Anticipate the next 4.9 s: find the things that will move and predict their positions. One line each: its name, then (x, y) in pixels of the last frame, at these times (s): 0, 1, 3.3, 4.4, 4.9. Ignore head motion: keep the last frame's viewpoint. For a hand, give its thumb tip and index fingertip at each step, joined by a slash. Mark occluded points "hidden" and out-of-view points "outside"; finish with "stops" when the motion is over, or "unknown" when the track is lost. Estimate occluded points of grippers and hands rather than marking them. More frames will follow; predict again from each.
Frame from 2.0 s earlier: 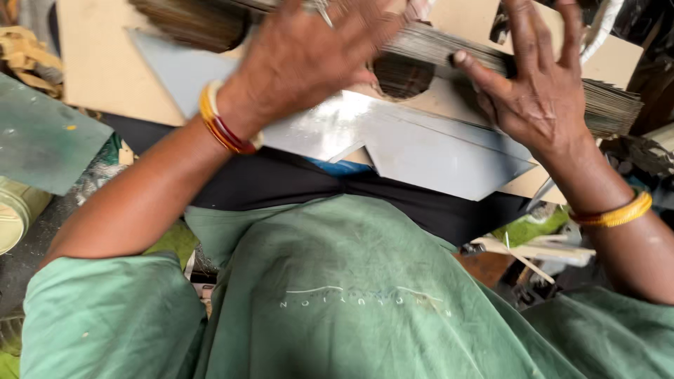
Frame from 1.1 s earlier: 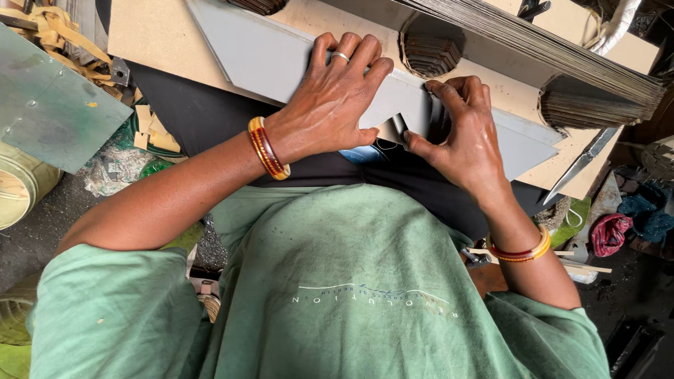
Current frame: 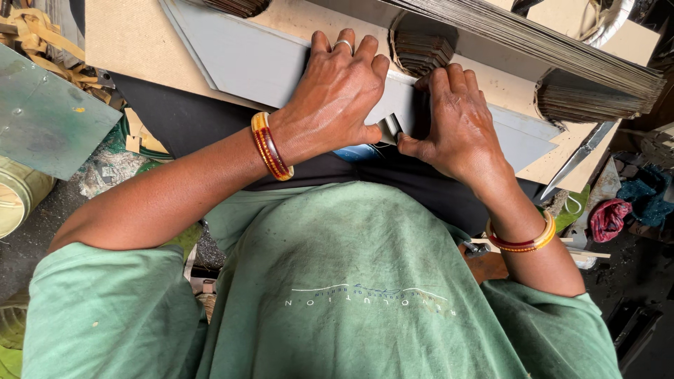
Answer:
notched grey steel lamination sheets: (392, 98) (400, 99) outside hidden hidden
left hand: (369, 124)/(364, 70) (375, 133)/(382, 65) outside unknown
right hand: (402, 145)/(429, 88) (398, 135)/(432, 89) (485, 59)/(499, 50) (494, 72)/(510, 25) (495, 71)/(501, 18)

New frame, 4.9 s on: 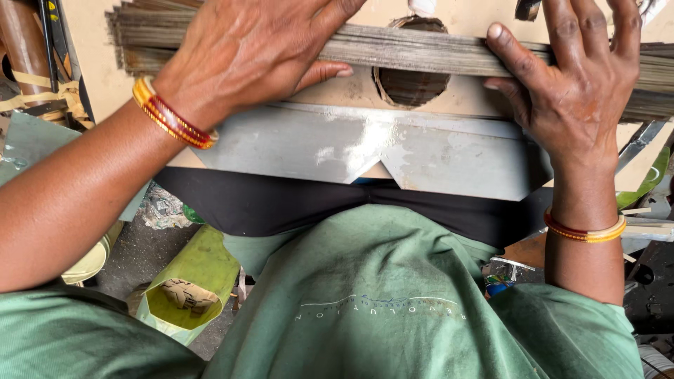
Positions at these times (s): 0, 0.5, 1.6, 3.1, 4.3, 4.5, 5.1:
notched grey steel lamination sheets: (379, 140) (379, 140) (377, 136) (374, 135) (391, 120) (395, 115) (393, 131)
right hand: (500, 90)/(498, 36) (482, 107)/(505, 52) (389, 170)/(405, 135) (393, 159)/(407, 115) (403, 155)/(407, 95) (408, 154)/(410, 92) (406, 169)/(411, 109)

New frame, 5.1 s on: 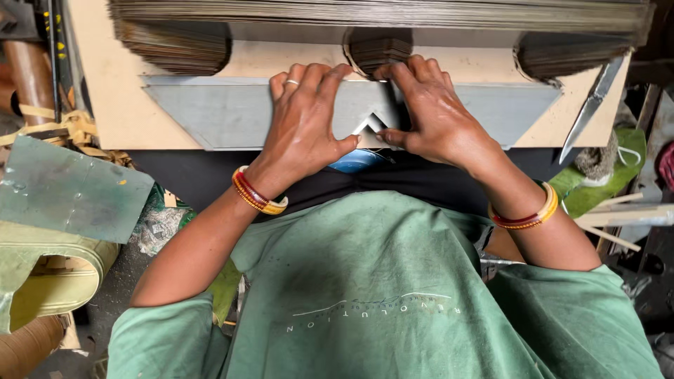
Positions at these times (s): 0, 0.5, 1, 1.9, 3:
notched grey steel lamination sheets: (369, 100) (363, 85) (359, 87) (357, 104) (358, 106)
left hand: (354, 138)/(345, 67) (349, 128)/(339, 61) (350, 125)/(339, 56) (354, 134)/(339, 74) (361, 137)/(348, 67)
right hand: (386, 138)/(383, 76) (380, 123)/(373, 58) (380, 126)/(376, 59) (379, 135)/(373, 73) (374, 136)/(366, 70)

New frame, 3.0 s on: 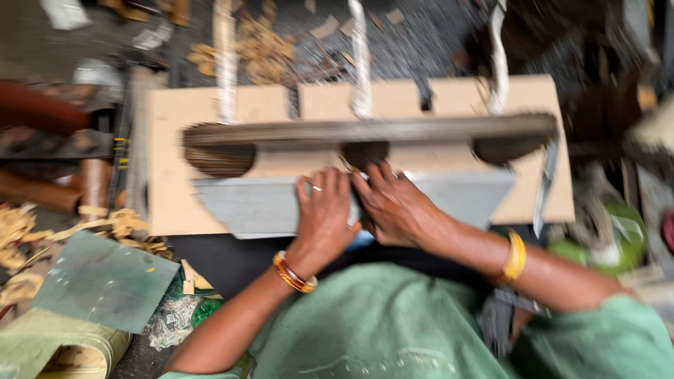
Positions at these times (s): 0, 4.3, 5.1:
notched grey steel lamination sheets: (356, 200) (381, 143) hidden
left hand: (360, 223)/(346, 173) (362, 138)/(356, 138) (356, 149)/(351, 84)
right hand: (371, 222)/(360, 174) (595, 142)/(579, 136) (455, 147)/(420, 132)

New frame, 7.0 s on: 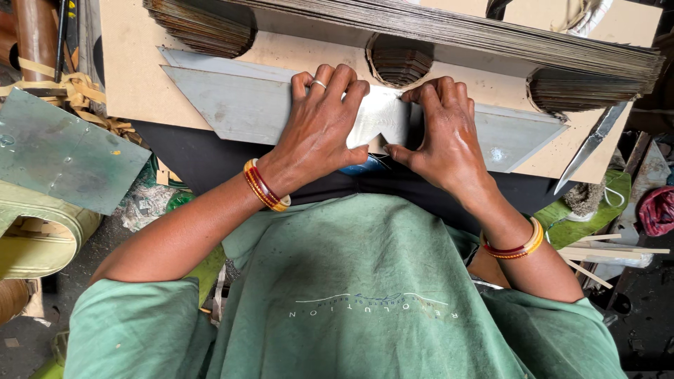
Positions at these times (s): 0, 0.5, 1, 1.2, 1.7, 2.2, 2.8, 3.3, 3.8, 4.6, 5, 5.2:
notched grey steel lamination sheets: (381, 114) (384, 116) (385, 116) (384, 115) (385, 112) (388, 114) (387, 113) (382, 113) (386, 113) (397, 118) (390, 121) (392, 123)
left hand: (362, 155)/(363, 93) (367, 156)/(369, 89) (364, 151)/(364, 96) (366, 149)/(363, 95) (369, 150)/(365, 91) (364, 146)/(369, 79) (368, 146)/(368, 86) (372, 147)/(369, 84) (380, 146)/(374, 81) (379, 150)/(383, 84) (367, 120)/(381, 106) (313, 111)/(326, 92)
right hand: (392, 152)/(410, 98) (395, 151)/(415, 98) (398, 143)/(410, 94) (397, 143)/(409, 92) (395, 146)/(410, 89) (397, 137)/(407, 84) (399, 148)/(407, 92) (396, 141)/(405, 86) (402, 143)/(412, 95) (398, 146)/(418, 93) (433, 148)/(449, 126) (446, 145)/(455, 135)

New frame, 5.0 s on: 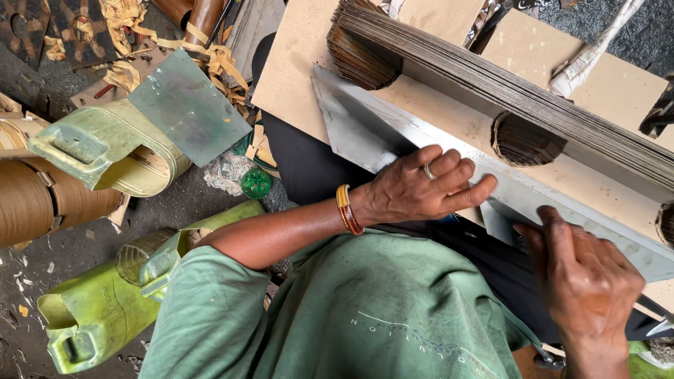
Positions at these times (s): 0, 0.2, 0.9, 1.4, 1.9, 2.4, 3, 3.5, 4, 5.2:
notched grey steel lamination sheets: (490, 192) (489, 192) (499, 102) (506, 105) (510, 113) (514, 120) hidden hidden hidden hidden
left hand: (472, 188)/(493, 183) (425, 163)/(446, 153) (332, 23)/(335, 11) (329, 16)/(329, 7) (312, 39)/(311, 21) (334, 50)/(330, 47) unknown
right hand: (524, 234)/(551, 220) (540, 237)/(554, 232) (579, 183)/(594, 169) (573, 159)/(593, 141) (595, 178)/(619, 172) (603, 185)/(616, 164) (600, 179)/(614, 130) (595, 181)/(597, 145) (614, 170)/(599, 145) (478, 228)/(515, 188)

